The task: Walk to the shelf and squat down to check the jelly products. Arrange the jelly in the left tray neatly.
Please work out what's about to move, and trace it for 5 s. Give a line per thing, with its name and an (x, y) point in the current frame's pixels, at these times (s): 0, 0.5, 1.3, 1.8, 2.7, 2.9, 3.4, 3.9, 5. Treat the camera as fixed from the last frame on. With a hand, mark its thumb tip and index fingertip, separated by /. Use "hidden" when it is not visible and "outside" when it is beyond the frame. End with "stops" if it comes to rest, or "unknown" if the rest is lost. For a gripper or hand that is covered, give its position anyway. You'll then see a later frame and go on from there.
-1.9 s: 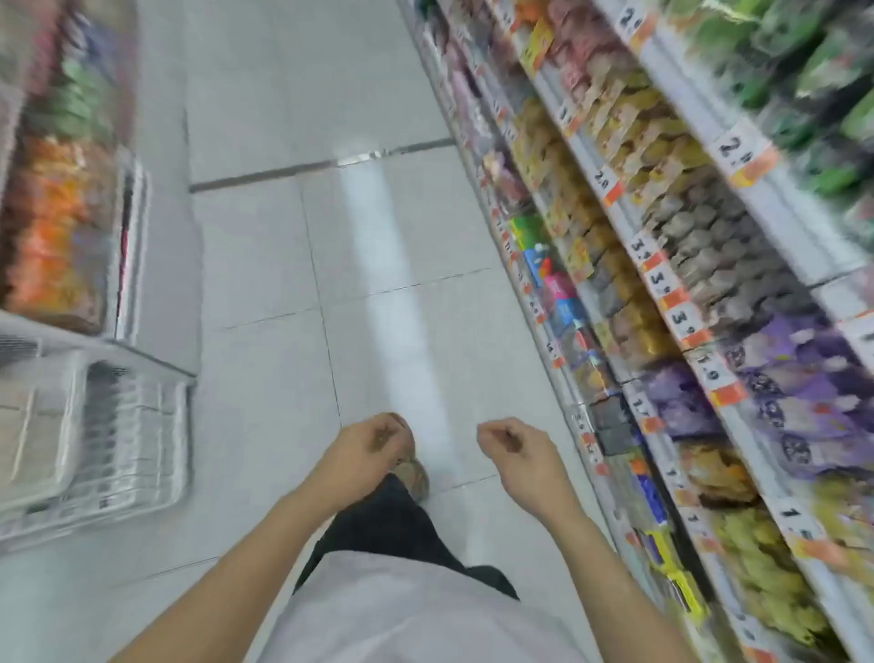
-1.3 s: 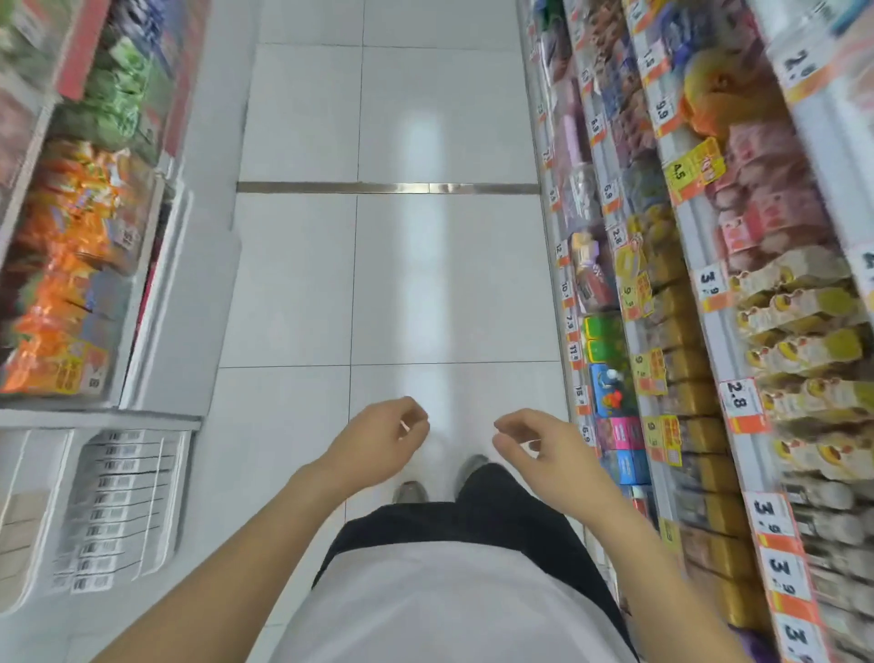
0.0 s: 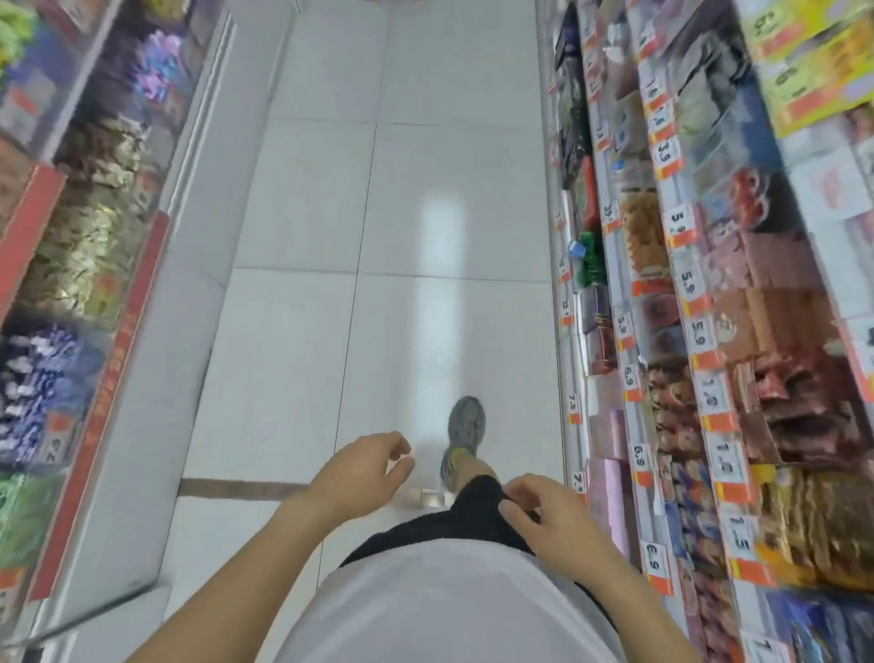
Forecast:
left hand: (411, 456)/(408, 454) (411, 142)/(415, 151) outside outside outside outside outside outside outside
right hand: (503, 505)/(501, 494) (467, 102)/(463, 111) outside outside outside outside outside outside outside

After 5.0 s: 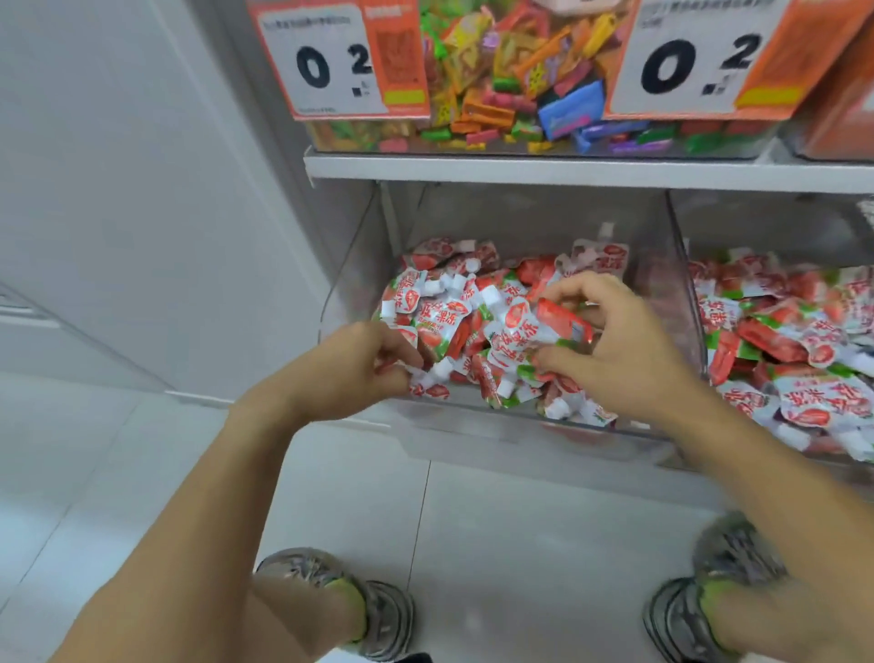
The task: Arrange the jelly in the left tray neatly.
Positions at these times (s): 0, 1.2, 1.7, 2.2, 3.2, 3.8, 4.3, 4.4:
red and white jelly pouch: hidden hidden hidden hidden hidden (389, 319) (395, 338) (389, 331)
left hand: (402, 374)/(427, 368) (407, 378)/(414, 335) (400, 328)/(396, 341) (409, 368)/(404, 347) (399, 375)/(409, 340) (403, 359)/(406, 344) (419, 353)/(408, 313) (420, 338)/(403, 293)
right hand: (533, 353)/(539, 305) (447, 361)/(450, 342) (410, 371)/(427, 369) (399, 308)/(391, 278) (391, 326)/(373, 303) (452, 256)/(439, 266) (457, 345)/(456, 309) (460, 344)/(453, 308)

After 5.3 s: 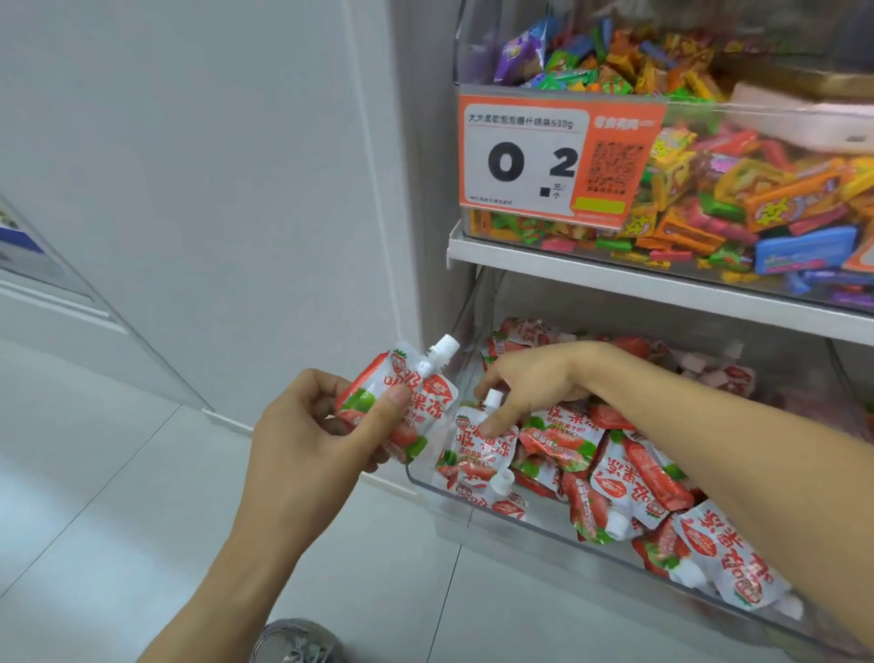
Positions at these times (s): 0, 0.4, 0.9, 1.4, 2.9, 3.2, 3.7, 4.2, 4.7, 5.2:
red and white jelly pouch: (397, 398) (404, 376) (430, 374) (458, 397) (474, 426) (473, 438) stops
red and white jelly pouch: (481, 440) (482, 432) (478, 439) (597, 437) (483, 409) stops
red and white jelly pouch: hidden hidden hidden hidden (547, 472) (547, 472) (546, 460) (546, 447) (616, 411) (670, 414)
left hand: (404, 387)/(364, 405) (413, 379)/(373, 393) (449, 380)/(411, 377) (465, 390)/(446, 363) (425, 412)/(434, 392) (425, 414)/(435, 391) (428, 412)/(434, 391) (536, 412)/(538, 383) (559, 464)/(534, 405) (531, 458)/(520, 415)
right hand: (478, 434)/(476, 411) (479, 467)/(471, 406) (451, 450)/(446, 408) (603, 406)/(610, 399) (466, 441)/(494, 398) (488, 418)/(492, 387) (488, 492)/(486, 489) (536, 480)/(551, 427) (628, 407)/(604, 392) (639, 401)/(644, 375)

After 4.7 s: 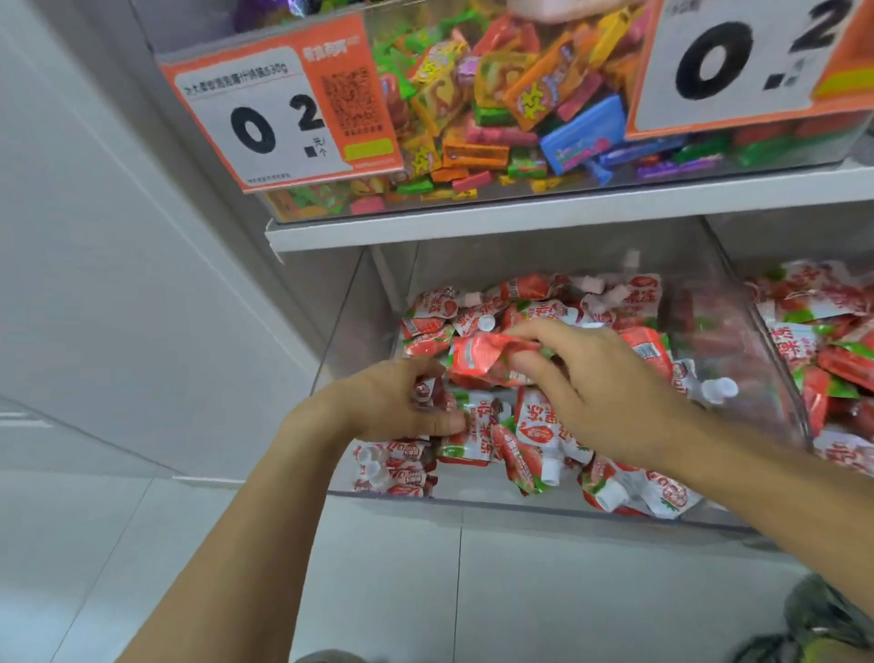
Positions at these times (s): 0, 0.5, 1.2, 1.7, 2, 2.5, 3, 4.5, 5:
red and white jelly pouch: (493, 358) (525, 348) (398, 379) (400, 372) stops
red and white jelly pouch: hidden hidden hidden hidden (369, 338) (382, 304) (275, 381) (175, 384) (256, 384)
left hand: (475, 427)/(453, 374) (455, 429)/(443, 388) (321, 421)/(320, 364) (325, 414)/(328, 367) (327, 410)/(327, 368) (338, 385)/(321, 361) (389, 381)/(351, 346) (289, 363)/(256, 352) (360, 375)/(341, 344)
right hand: (516, 350)/(496, 341) (515, 341)/(524, 312) (406, 387)/(395, 346) (407, 369)/(409, 366) (417, 326)/(404, 303) (448, 287)/(431, 285) (424, 321)/(418, 288) (434, 357)/(419, 346) (367, 398)/(330, 332)

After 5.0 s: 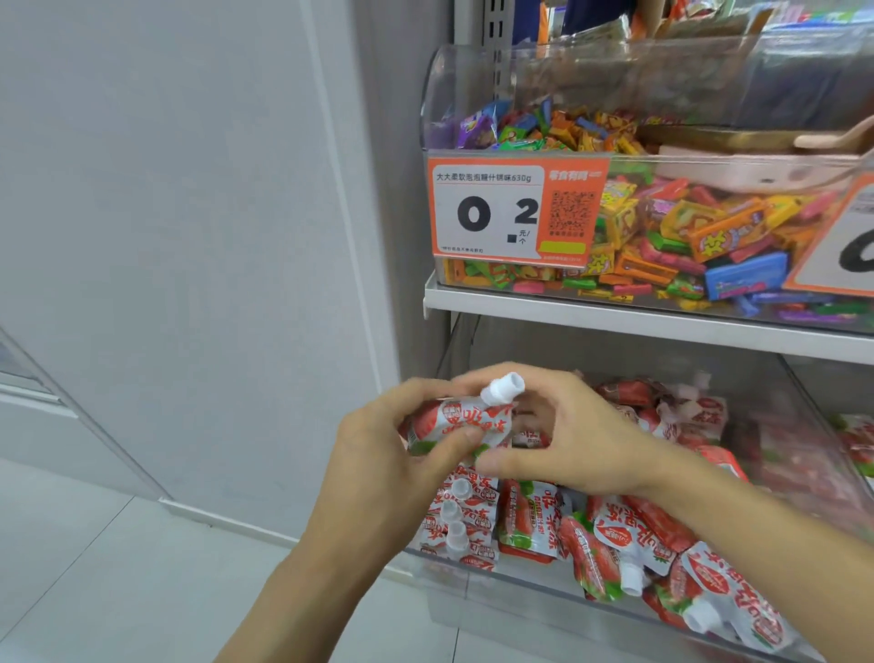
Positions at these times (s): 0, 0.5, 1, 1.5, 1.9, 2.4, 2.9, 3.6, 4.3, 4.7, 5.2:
red and white jelly pouch: (460, 422) (478, 391) (485, 401) stops
red and white jelly pouch: hidden hidden hidden (541, 376) (517, 425) (493, 368) (488, 386) stops
red and white jelly pouch: hidden hidden hidden hidden hidden hidden hidden (583, 442) (495, 359) (491, 372) (489, 368)
left hand: (485, 434)/(474, 401) (430, 436)/(435, 413) (438, 427)/(436, 406) (457, 406)/(446, 367) (516, 423)/(494, 404) (424, 424)/(442, 376) (449, 418)/(449, 371) (607, 434)/(583, 424) (425, 422)/(441, 364) (424, 424)/(430, 356) (429, 422)/(435, 360)
right hand: (479, 458)/(453, 387) (483, 392)/(488, 382) (508, 410)/(486, 385) (533, 383)/(529, 361) (555, 445)/(535, 416) (484, 364)/(494, 360) (506, 369)/(502, 346) (600, 494)/(593, 381) (510, 349)/(498, 355) (506, 370)/(491, 375) (509, 393)/(495, 387)

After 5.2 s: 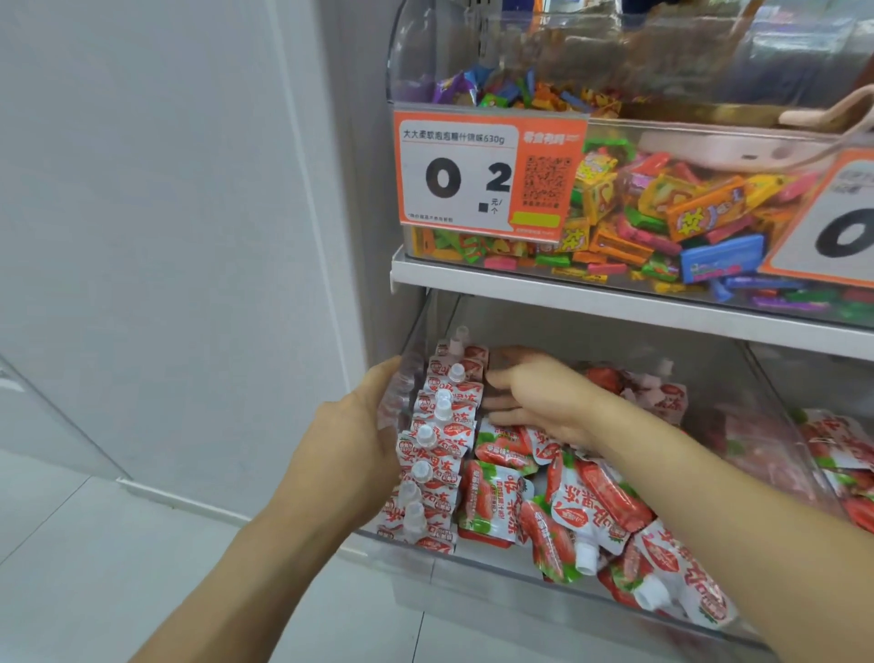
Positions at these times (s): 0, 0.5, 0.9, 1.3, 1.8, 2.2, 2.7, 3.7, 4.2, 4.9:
red and white jelly pouch: (580, 513) (580, 513) (588, 531) (569, 540) (642, 495) (724, 485) (706, 507) (526, 531) (492, 522) (504, 530)
red and white jelly pouch: (493, 503) (493, 503) hidden hidden hidden (526, 509) (532, 496) (546, 566) (493, 555) (504, 561)
left hand: (394, 402)/(403, 339) (531, 427)/(532, 413) (590, 530)/(572, 455) (558, 528)/(537, 507) (599, 531)/(589, 458) (514, 537)/(539, 465) (513, 507)/(524, 468) (481, 458)/(480, 436) (377, 468)/(374, 426) (498, 476)/(494, 452)
right hand: (480, 376)/(466, 370) (569, 534)/(548, 452) (691, 477)/(684, 416) (696, 507)/(673, 434) (612, 508)/(609, 477) (682, 485)/(715, 463) (660, 516)/(685, 490) (542, 525)/(526, 527) (497, 547)/(475, 495) (525, 454)/(518, 389)

